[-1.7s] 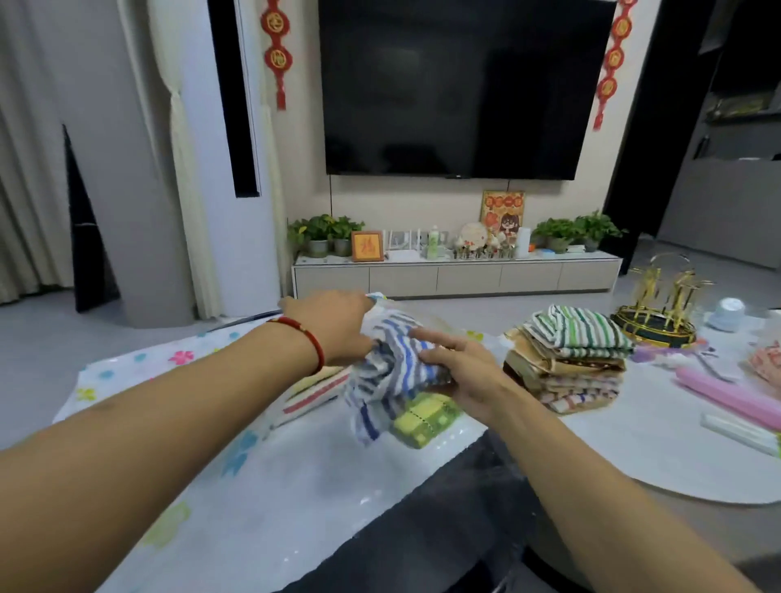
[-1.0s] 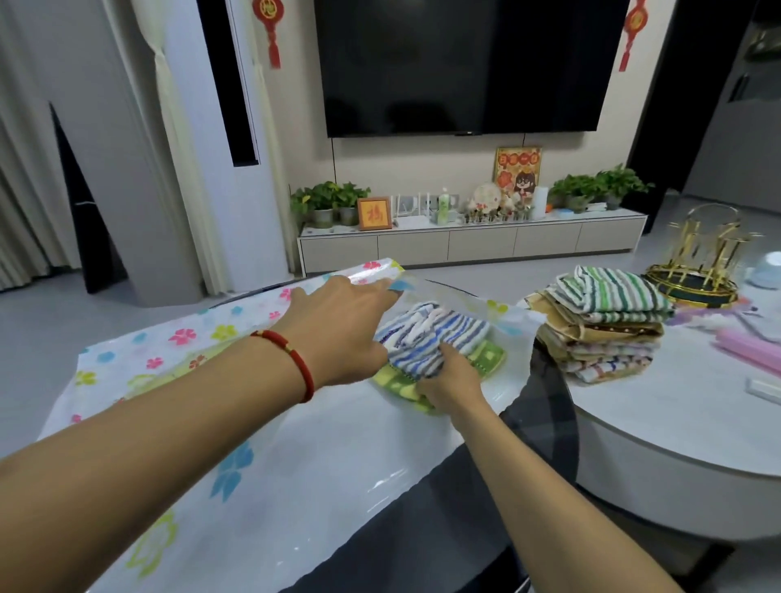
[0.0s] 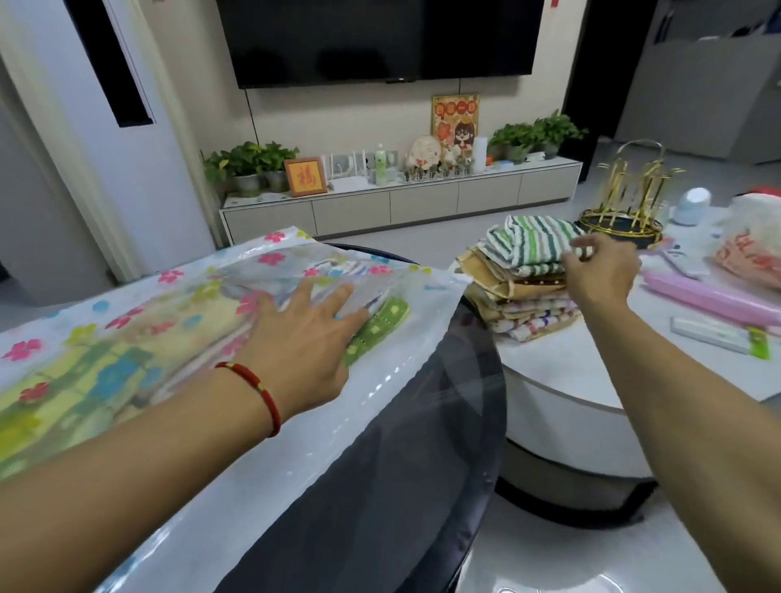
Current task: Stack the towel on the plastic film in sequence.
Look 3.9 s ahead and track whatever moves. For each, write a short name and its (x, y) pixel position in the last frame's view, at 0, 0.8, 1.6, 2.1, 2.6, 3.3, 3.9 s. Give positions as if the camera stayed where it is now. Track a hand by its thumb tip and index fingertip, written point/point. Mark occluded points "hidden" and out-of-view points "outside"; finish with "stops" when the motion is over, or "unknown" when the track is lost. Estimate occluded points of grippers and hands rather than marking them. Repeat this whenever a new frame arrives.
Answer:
floral clear plastic bag: (195, 348) (132, 373) (89, 438) (109, 402) (183, 349) (112, 387) (34, 463)
green and white striped towel: (532, 243) (503, 287) (203, 414) (248, 419) stops
tan towel with brown trim: (515, 282) (515, 282) (515, 282) (515, 282) (520, 263) (520, 286) (26, 480)
left hand: (345, 353)/(370, 301) (247, 406)/(257, 366) (112, 398)/(93, 354) (260, 373)/(277, 315) (359, 363)/(347, 305) (288, 407)/(294, 340) (49, 417)/(86, 292)
right hand: (569, 250)/(572, 247) (541, 281)/(512, 241) (218, 449)/(226, 407) (464, 345)/(456, 349) (549, 267)/(550, 265) (545, 251)/(516, 226) (156, 399)/(133, 340)

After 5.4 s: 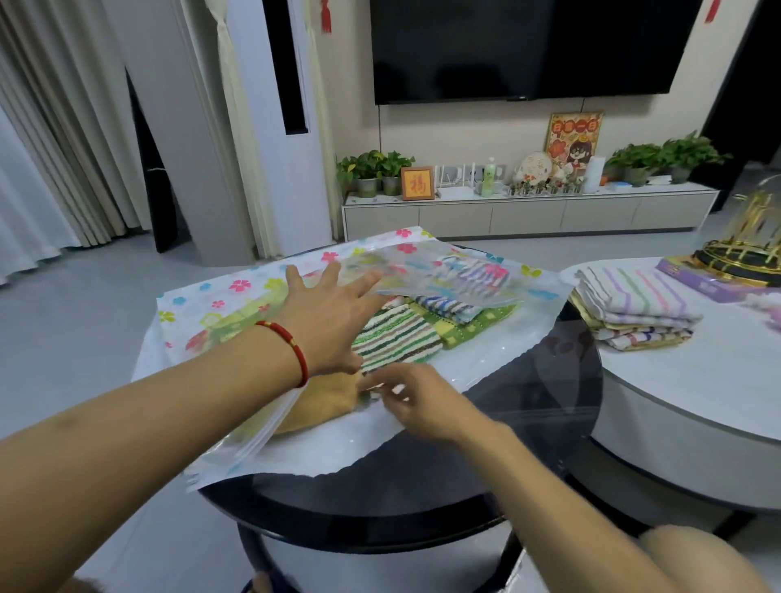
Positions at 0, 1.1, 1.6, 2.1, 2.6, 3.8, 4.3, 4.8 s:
floral clear plastic bag: (330, 342) (404, 295) (340, 314) (330, 329) (347, 312) (349, 317) (308, 312) (314, 315)
white towel with pastel stripes: (635, 296) (632, 296) (635, 345) (412, 298) hidden (422, 313) stops
pale yellow patterned towel: (622, 326) (622, 326) (622, 326) (622, 326) (622, 326) (642, 308) (375, 305) (355, 316)
left hand: (361, 362)/(392, 290) (471, 338)/(477, 313) (426, 315)/(429, 283) (420, 234)/(399, 231) (457, 303)/(447, 280) (400, 318)/(413, 289) (356, 267)/(369, 208) (368, 276)/(381, 227)
right hand: (392, 394)/(362, 386) (659, 300)/(652, 281) (680, 324)/(638, 295) (427, 315)/(419, 290) (591, 345)/(579, 345) (641, 282)/(623, 272) (407, 286)/(382, 256) (382, 342)/(367, 318)

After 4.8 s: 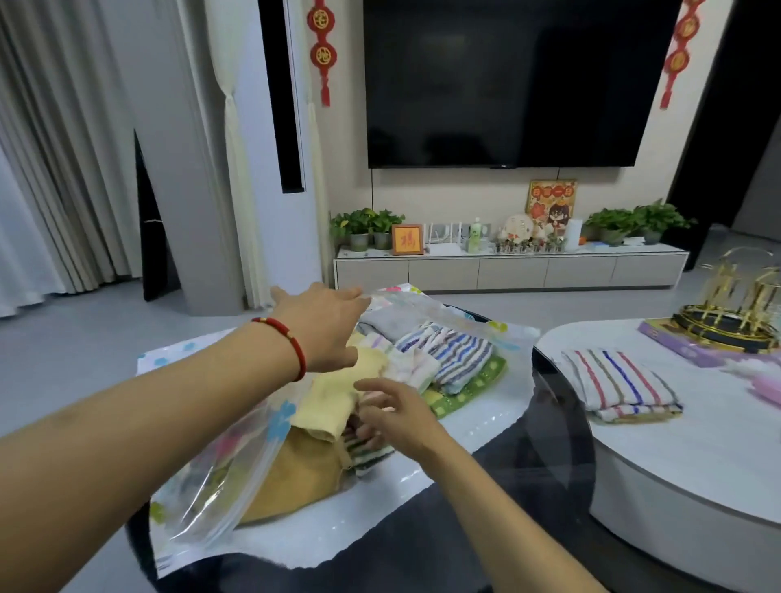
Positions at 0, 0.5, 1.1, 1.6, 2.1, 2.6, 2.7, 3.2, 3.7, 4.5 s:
floral clear plastic bag: (299, 391) (343, 379) (376, 366) (347, 373) (302, 412) (300, 406) (305, 397) (329, 395) (358, 391) (359, 393)
white towel with red and blue stripes: (620, 383) (620, 383) (603, 380) (660, 405) (502, 480) (413, 337) (405, 350) stops
yellow towel with orange pattern: (641, 418) (641, 418) (641, 418) (641, 418) (641, 418) (641, 418) (641, 418) (641, 418) (641, 418) (643, 435)
left hand: (356, 352)/(369, 301) (447, 400)/(452, 374) (461, 398)/(464, 372) (438, 407)/(440, 369) (398, 366)/(405, 319) (396, 341)/(399, 305) (402, 355)/(410, 319) (396, 413)/(413, 374) (452, 437)/(462, 411) (438, 436)/(455, 405)
right hand: (368, 417)/(354, 390) (622, 418)/(621, 414) (625, 393)/(640, 368) (711, 389)/(681, 368) (542, 447)/(499, 405) (415, 379)/(413, 358) (437, 388)/(430, 374) (443, 471)/(445, 472) (636, 417)/(633, 422) (679, 446)/(665, 416)

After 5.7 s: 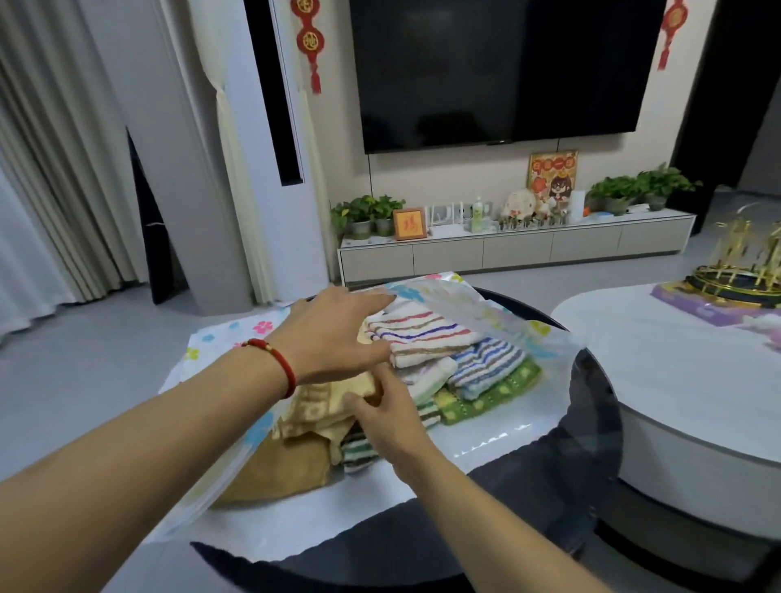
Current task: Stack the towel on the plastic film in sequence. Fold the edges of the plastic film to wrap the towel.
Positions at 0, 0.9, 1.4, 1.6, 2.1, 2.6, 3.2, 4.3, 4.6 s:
floral clear plastic bag: (342, 373) (351, 369) (350, 379) (352, 389) (356, 390) (375, 390) (398, 385) (389, 395) (375, 387)
yellow towel with orange pattern: (327, 403) (286, 360) stops
left hand: (388, 339)/(394, 293) (377, 419)/(407, 350) (385, 455)/(407, 391) (402, 471)/(411, 415) (387, 481)/(401, 460) (625, 465)/(603, 426) (608, 446)/(600, 441) (527, 460)/(518, 456) (479, 468)/(475, 457)
right hand: (347, 398)/(353, 356) (423, 436)/(405, 408) (448, 420)/(437, 389) (488, 450)/(474, 423) (585, 412)/(574, 396) (601, 430)/(605, 437) (612, 432)/(612, 444) (555, 472)/(524, 427) (576, 490)/(543, 451)

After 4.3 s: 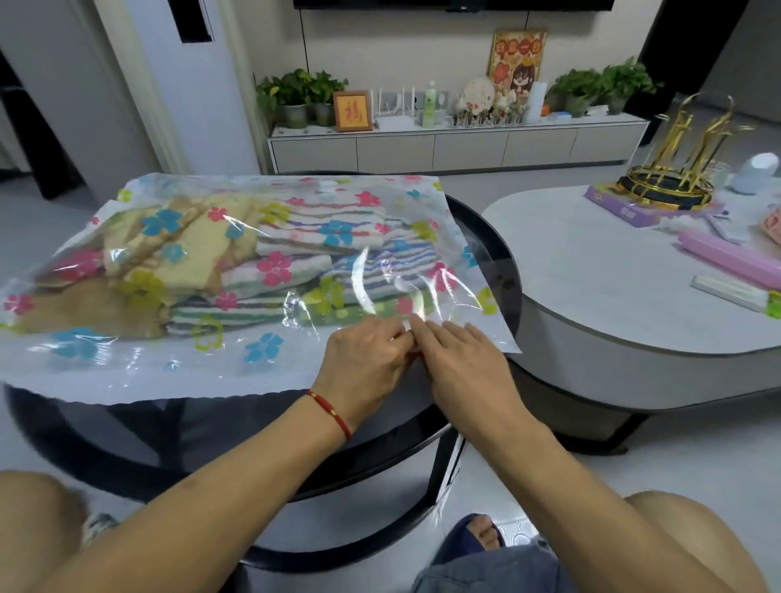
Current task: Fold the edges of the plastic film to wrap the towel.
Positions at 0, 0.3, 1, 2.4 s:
floral clear plastic bag: (262, 281) (250, 274) (236, 277) (222, 302)
left hand: (411, 346)/(404, 342) (363, 355)/(360, 345) (261, 376)/(258, 363) (26, 429)/(32, 417)
right hand: (439, 356)/(415, 315) (460, 372)/(432, 338) (390, 382)/(350, 351) (113, 431)/(88, 415)

